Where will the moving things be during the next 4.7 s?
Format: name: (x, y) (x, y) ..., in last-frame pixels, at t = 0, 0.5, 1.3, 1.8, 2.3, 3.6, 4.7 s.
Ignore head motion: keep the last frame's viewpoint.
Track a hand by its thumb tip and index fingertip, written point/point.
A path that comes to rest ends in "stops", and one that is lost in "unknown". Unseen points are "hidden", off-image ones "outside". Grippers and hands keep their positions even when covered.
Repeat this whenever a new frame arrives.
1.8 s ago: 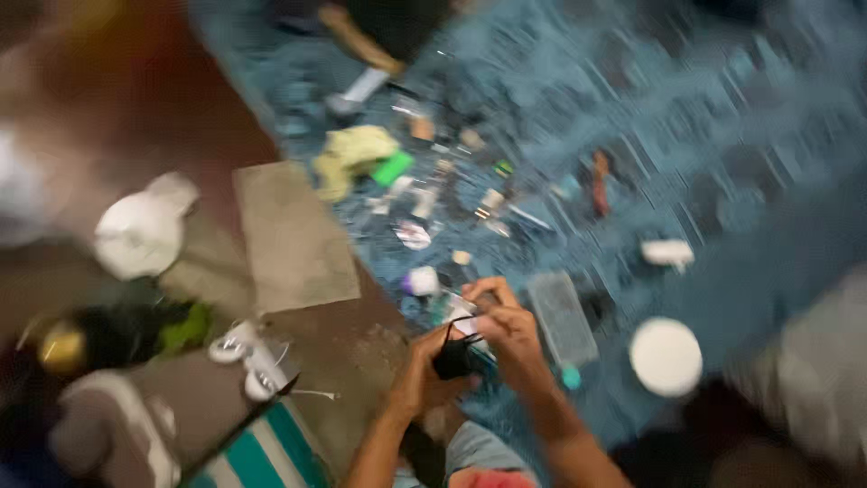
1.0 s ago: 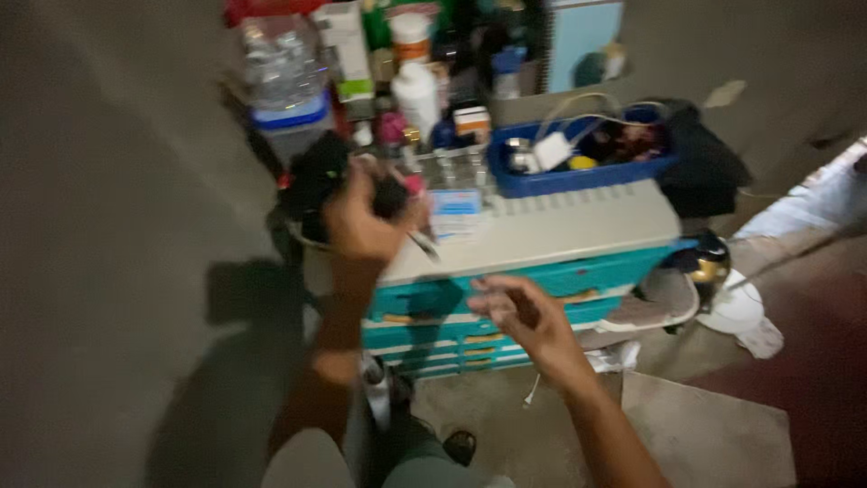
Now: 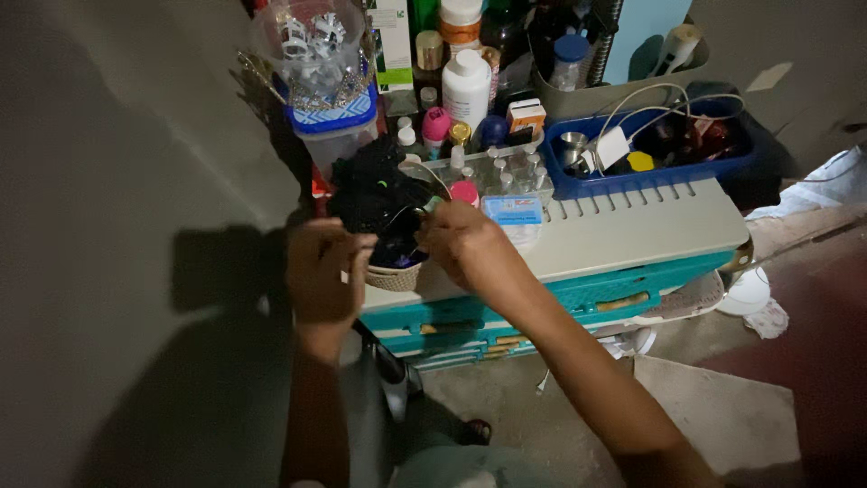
left hand: (365, 249)/(363, 240) (373, 249)/(342, 246) (374, 263)/(353, 266) (510, 240)/(501, 232) outside outside outside
right hand: (434, 251)/(423, 244) (424, 289)/(406, 268) (418, 284)/(421, 243) (485, 318)/(495, 281) outside outside outside

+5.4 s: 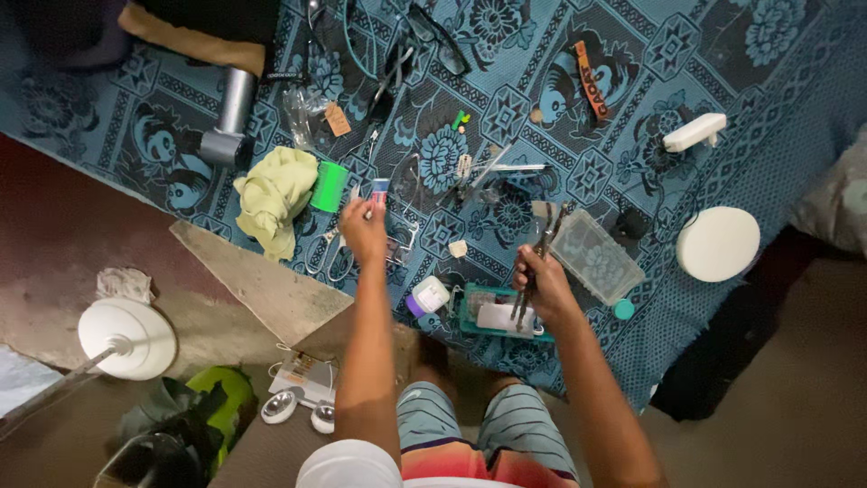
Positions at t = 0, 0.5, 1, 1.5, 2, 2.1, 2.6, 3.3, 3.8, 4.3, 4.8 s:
bunch of metal utensils: (535, 264) (548, 307) (368, 377) outside outside outside outside stops
small red, white and blue packet: (379, 194) (393, 239) outside outside outside outside outside outside outside outside hidden
left hand: (378, 207)/(373, 206) (389, 243)/(385, 238) outside outside outside outside outside outside outside outside outside
right hand: (526, 246)/(522, 254) (537, 286)/(532, 288) (386, 383)/(385, 365) outside outside outside outside outside outside outside outside

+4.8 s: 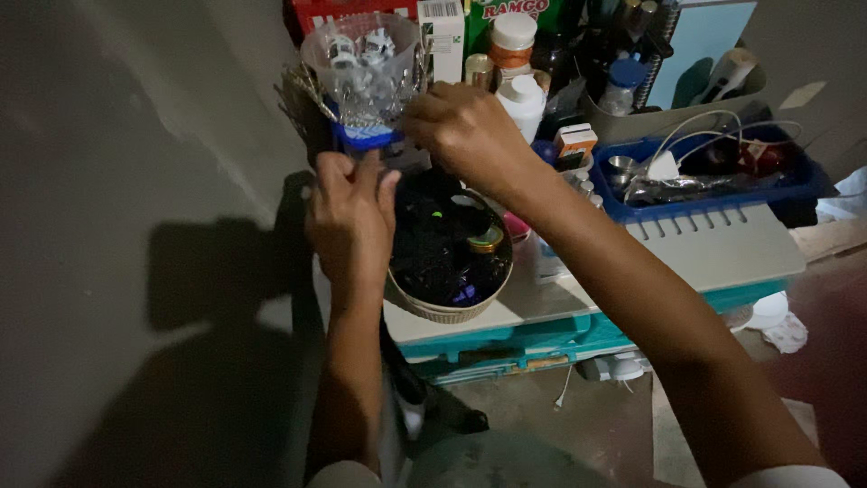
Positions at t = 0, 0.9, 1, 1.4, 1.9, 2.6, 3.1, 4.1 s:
left hand: (395, 179)/(372, 155) (730, 463)/(730, 460) outside outside outside outside outside outside
right hand: (423, 138)/(409, 124) (670, 468)/(694, 453) outside outside outside outside outside outside

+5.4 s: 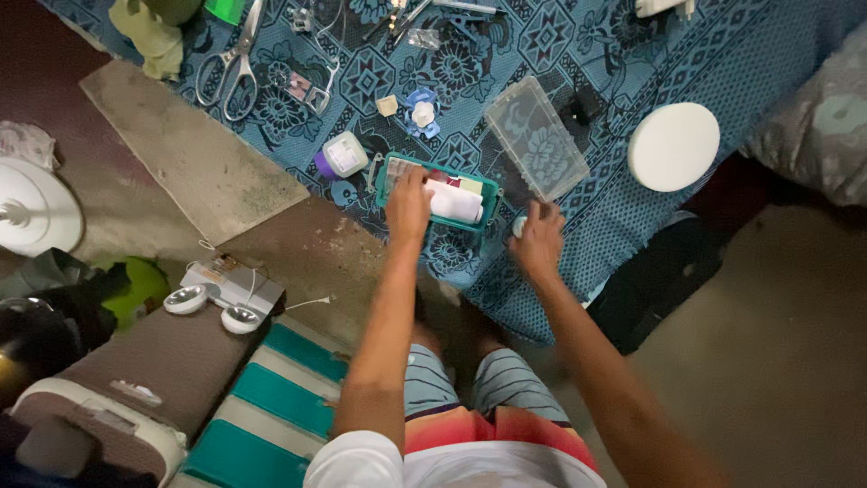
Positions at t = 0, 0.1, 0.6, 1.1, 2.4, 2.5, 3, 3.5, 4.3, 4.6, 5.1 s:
small round teal jar: (520, 226) (520, 228) (483, 201) (469, 190) hidden hidden hidden hidden hidden hidden hidden
pill blister pack: (400, 171) (400, 171) (400, 171) (400, 171) (405, 180) (407, 181) (416, 181) (428, 183) (451, 243) (440, 245) (430, 241)
left hand: (432, 192)/(424, 175) (431, 191)/(424, 180) (453, 224)/(455, 218) (449, 224)/(453, 219) (386, 180)/(386, 174) (388, 182)/(390, 165) (399, 193)/(400, 193) (398, 195)/(410, 199) (435, 232)/(428, 201) (422, 226)/(414, 204) (415, 225)/(408, 201)
right hand: (515, 236)/(528, 201) (515, 248)/(528, 213) (492, 211)/(491, 189) (475, 205)/(467, 192) (475, 205)/(481, 195) (471, 207)/(479, 195) (455, 199)/(446, 185) (468, 196)/(446, 194) (470, 201)/(451, 208) (463, 199)/(443, 209) (455, 192)/(435, 205)

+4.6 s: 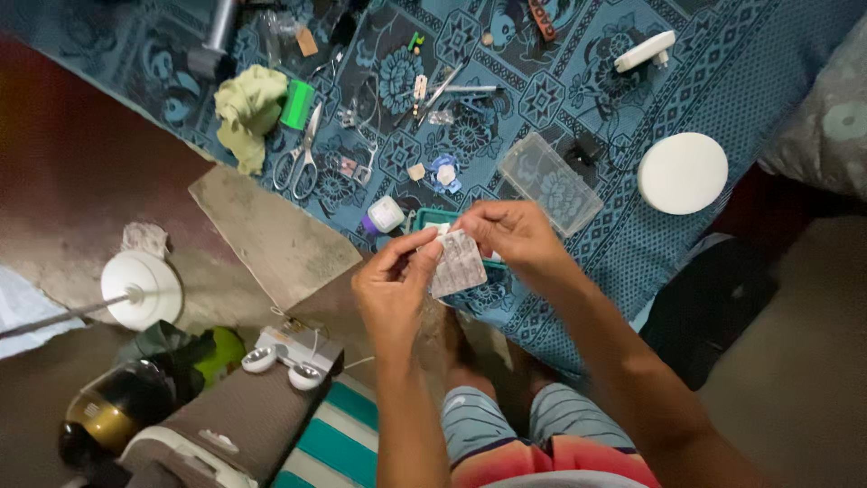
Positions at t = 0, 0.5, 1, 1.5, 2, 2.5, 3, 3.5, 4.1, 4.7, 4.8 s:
pill blister pack: (457, 264) (450, 264) (447, 263) (443, 260) (426, 242) (437, 210) (436, 231) stops
slim translucent pen: (442, 88) (442, 88) (442, 88) (442, 88) (442, 88) (442, 88) (442, 88) (442, 88) (442, 88) (478, 118) (471, 93)
left hand: (437, 246)/(430, 231) (432, 246)/(426, 229) (428, 243)/(422, 229) (422, 241)/(418, 228) (401, 230)/(399, 220) (423, 226)/(427, 219) (423, 240)/(429, 232) (426, 191)/(424, 165) (408, 164)/(406, 164) (457, 121)/(457, 123) (451, 107)/(453, 109)
right hand: (467, 223)/(455, 234) (462, 220)/(449, 233) (458, 219)/(444, 231) (455, 218)/(440, 232) (469, 207)/(454, 210) (506, 241)/(496, 238) (494, 243)/(486, 242) (499, 237)/(490, 235) (503, 230)/(497, 228) (511, 200)/(502, 178) (509, 184)/(502, 159)

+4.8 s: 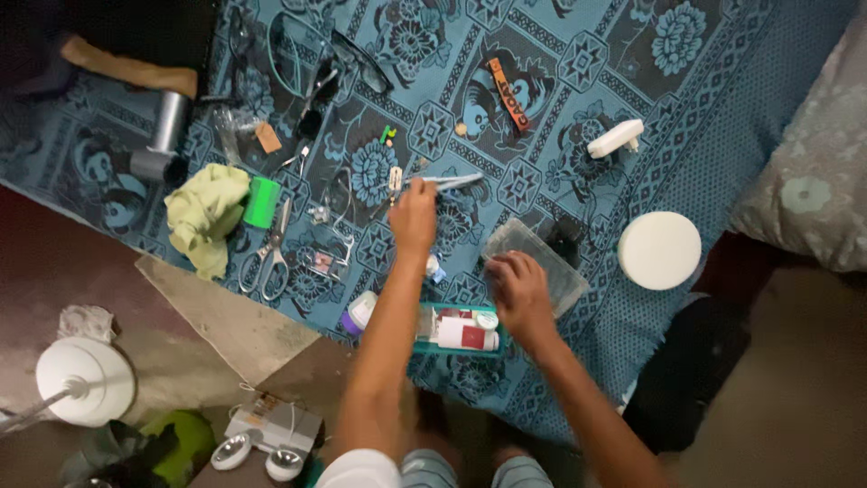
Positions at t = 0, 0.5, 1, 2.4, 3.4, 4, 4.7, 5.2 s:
slim translucent pen: (448, 184) (469, 217) (499, 265) outside outside outside hidden hidden
slim translucent pen: (446, 178) (471, 212) (506, 259) (532, 308) (519, 377) outside outside outside
left hand: (428, 197)/(430, 197) (475, 247)/(481, 241) (469, 263)/(486, 248) (501, 446)/(516, 424) outside outside outside outside
right hand: (499, 290)/(491, 267) (503, 260)/(497, 226) (506, 244)/(482, 245) (542, 266)/(538, 295) (526, 336)/(514, 360) outside outside outside

